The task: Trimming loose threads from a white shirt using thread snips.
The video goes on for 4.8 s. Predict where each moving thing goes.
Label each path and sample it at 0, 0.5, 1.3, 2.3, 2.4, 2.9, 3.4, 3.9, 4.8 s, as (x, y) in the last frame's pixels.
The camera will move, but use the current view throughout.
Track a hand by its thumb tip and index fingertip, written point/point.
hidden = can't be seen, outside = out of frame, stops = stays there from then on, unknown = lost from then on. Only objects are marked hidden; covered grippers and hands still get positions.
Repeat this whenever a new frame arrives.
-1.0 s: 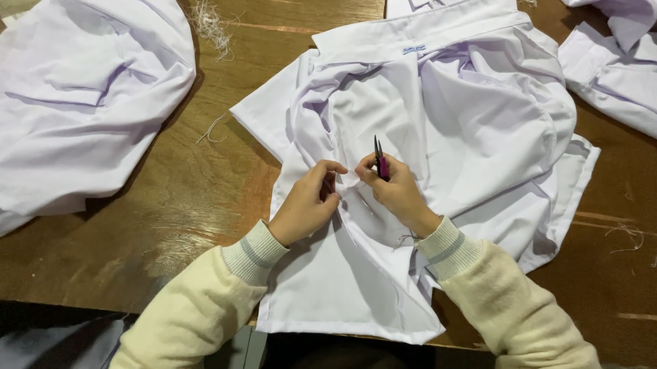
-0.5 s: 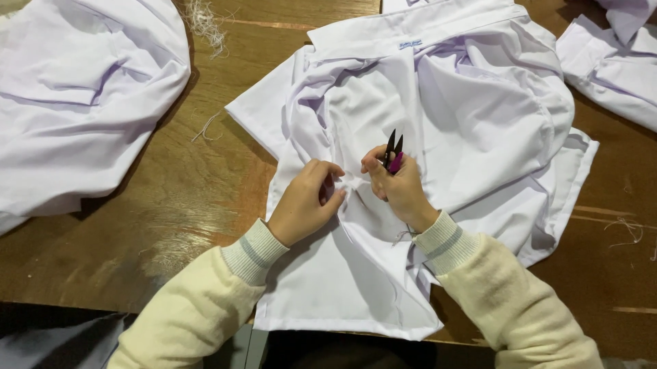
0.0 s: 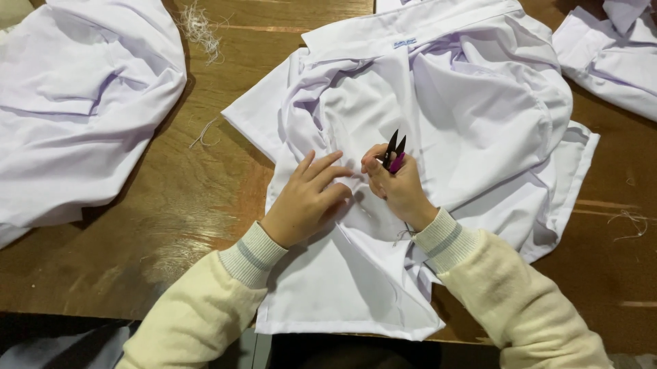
black and magenta thread snips: (394, 155) (399, 150) (370, 171) (366, 178) (366, 178) (366, 179) (370, 177) (371, 179) (356, 183)
left hand: (347, 198)/(346, 195) (350, 203)/(355, 193) (343, 207)/(349, 167) (348, 211)/(352, 163) (349, 211)/(352, 163) (350, 208)/(355, 163) (350, 210)/(353, 161) (342, 216)/(338, 147) (257, 129)/(256, 105)
right hand: (368, 157)/(366, 163) (371, 153)/(369, 159) (365, 178)/(356, 168) (351, 182)/(348, 170) (350, 181)/(348, 170) (350, 179)/(352, 174) (350, 177)/(352, 173) (346, 195)/(349, 177) (338, 186)/(338, 181)

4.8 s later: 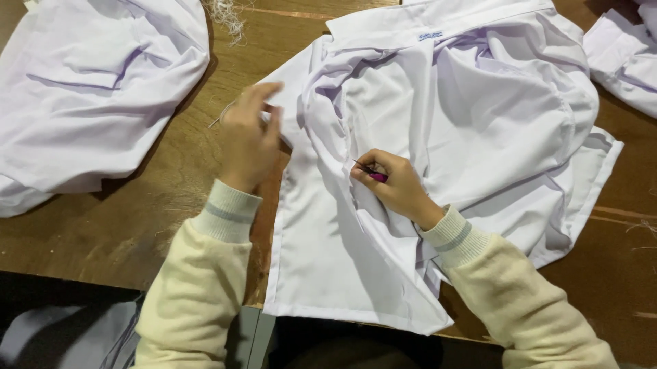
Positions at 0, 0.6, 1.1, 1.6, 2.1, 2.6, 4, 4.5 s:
black and magenta thread snips: (373, 172) (377, 170) (384, 172) (386, 171) (386, 171) (397, 159) (372, 180) (372, 179)
left hand: (278, 110)/(280, 85) (199, 92)/(179, 77) (346, 166)/(344, 154) (361, 183)/(350, 174) (360, 187)/(363, 177) (357, 191)/(364, 173) (353, 189)/(361, 168) (354, 191)/(362, 166)
right hand: (355, 174)/(355, 169) (357, 170)/(358, 168) (361, 168)/(362, 167) (364, 164)/(365, 165) (365, 165)/(366, 164) (392, 161)/(389, 165) (361, 186)/(363, 178) (360, 183)/(365, 184)

